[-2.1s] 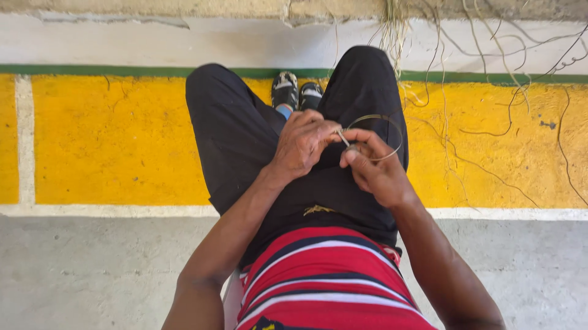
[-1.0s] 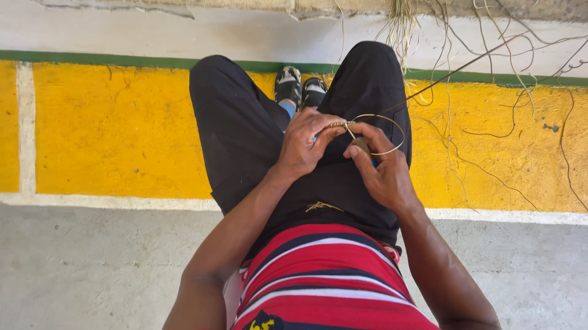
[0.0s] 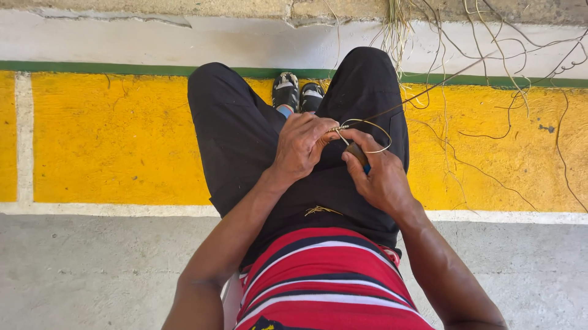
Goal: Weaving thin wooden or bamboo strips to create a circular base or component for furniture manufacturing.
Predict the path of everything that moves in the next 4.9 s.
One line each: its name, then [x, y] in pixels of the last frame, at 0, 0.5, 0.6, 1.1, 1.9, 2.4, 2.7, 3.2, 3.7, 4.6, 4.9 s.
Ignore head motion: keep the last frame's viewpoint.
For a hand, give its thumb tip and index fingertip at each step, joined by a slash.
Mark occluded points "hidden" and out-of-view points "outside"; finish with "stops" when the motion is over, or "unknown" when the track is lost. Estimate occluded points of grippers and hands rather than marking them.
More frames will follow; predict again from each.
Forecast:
small round woven base with trailing strips: [334, 130] [334, 127] [334, 126] [333, 129] [339, 112] [340, 110] [341, 111] [342, 112] [341, 110] stops
awl with blue and brown handle: [357, 154] [356, 152] [354, 150] [355, 148] [359, 137] [362, 138] [367, 129] [366, 141] [364, 144] [369, 138] [366, 138]
left hand: [335, 134]/[336, 124] [334, 130]/[335, 116] [335, 130]/[336, 117] [334, 132]/[336, 120] [340, 121]/[341, 106] [340, 118]/[344, 103] [345, 118]/[346, 103] [344, 118]/[347, 106] [335, 116]/[345, 102] [342, 112]/[347, 97] [342, 114]/[346, 99]
right hand: [344, 157]/[344, 133] [345, 153]/[343, 128] [344, 153]/[342, 129] [345, 151]/[343, 132] [351, 140]/[347, 118] [351, 139]/[350, 114] [358, 130]/[355, 106] [351, 142]/[357, 117] [353, 141]/[352, 114] stops

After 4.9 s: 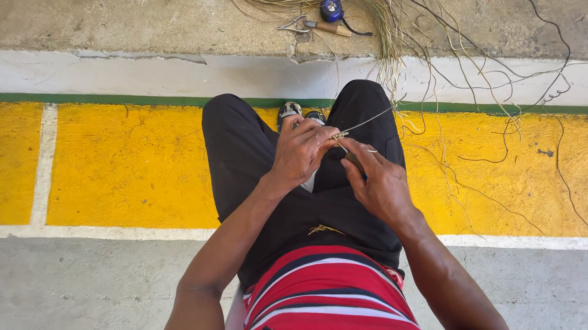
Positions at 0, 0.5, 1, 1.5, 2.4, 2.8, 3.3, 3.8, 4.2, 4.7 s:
small round woven base with trailing strips: [334, 137] [330, 133] [322, 125] [323, 129] [344, 145] [341, 147] [342, 159] [345, 154] [343, 153] [344, 158]
awl with blue and brown handle: [354, 160] [350, 154] [351, 235] [357, 243] stops
left hand: [334, 142]/[337, 130] [330, 139]/[335, 125] [317, 118]/[319, 110] [315, 123]/[317, 118] [336, 149]/[338, 150] [332, 140]/[329, 130] [341, 158]/[340, 150] [344, 138]/[329, 127] [334, 150]/[329, 142] [338, 154]/[340, 148]
right hand: [344, 163]/[344, 139] [343, 161]/[339, 140] [349, 239]/[347, 225] [354, 200]/[358, 191] [359, 146]/[360, 140] [355, 154]/[358, 148] [352, 160]/[355, 153] [357, 154]/[358, 151] [350, 163]/[355, 159] [352, 166]/[357, 159]

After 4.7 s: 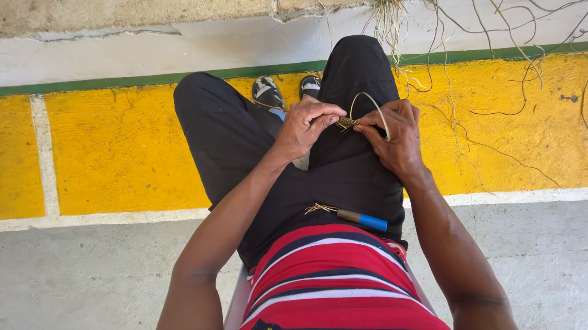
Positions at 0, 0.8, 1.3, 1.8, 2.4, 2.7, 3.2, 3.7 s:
small round woven base with trailing strips: [346, 123] [343, 123] [343, 120] [342, 123] [337, 129] [341, 150] [342, 140] [344, 135]
awl with blue and brown handle: [358, 218] [351, 222] [358, 144] [354, 145] [348, 215] stops
left hand: [339, 119]/[341, 112] [344, 123]/[340, 116] [345, 123]/[341, 117] [344, 126]/[339, 123] [337, 130]/[335, 123] [334, 152]/[334, 148] [337, 139]/[340, 131] [341, 136]/[342, 132]
right hand: [356, 131]/[362, 123] [355, 230]/[352, 214] [359, 153]/[359, 130] [354, 151]/[352, 133] [347, 215]/[350, 200] [346, 155]/[348, 146] [354, 139]/[355, 133] [360, 118]/[357, 120]

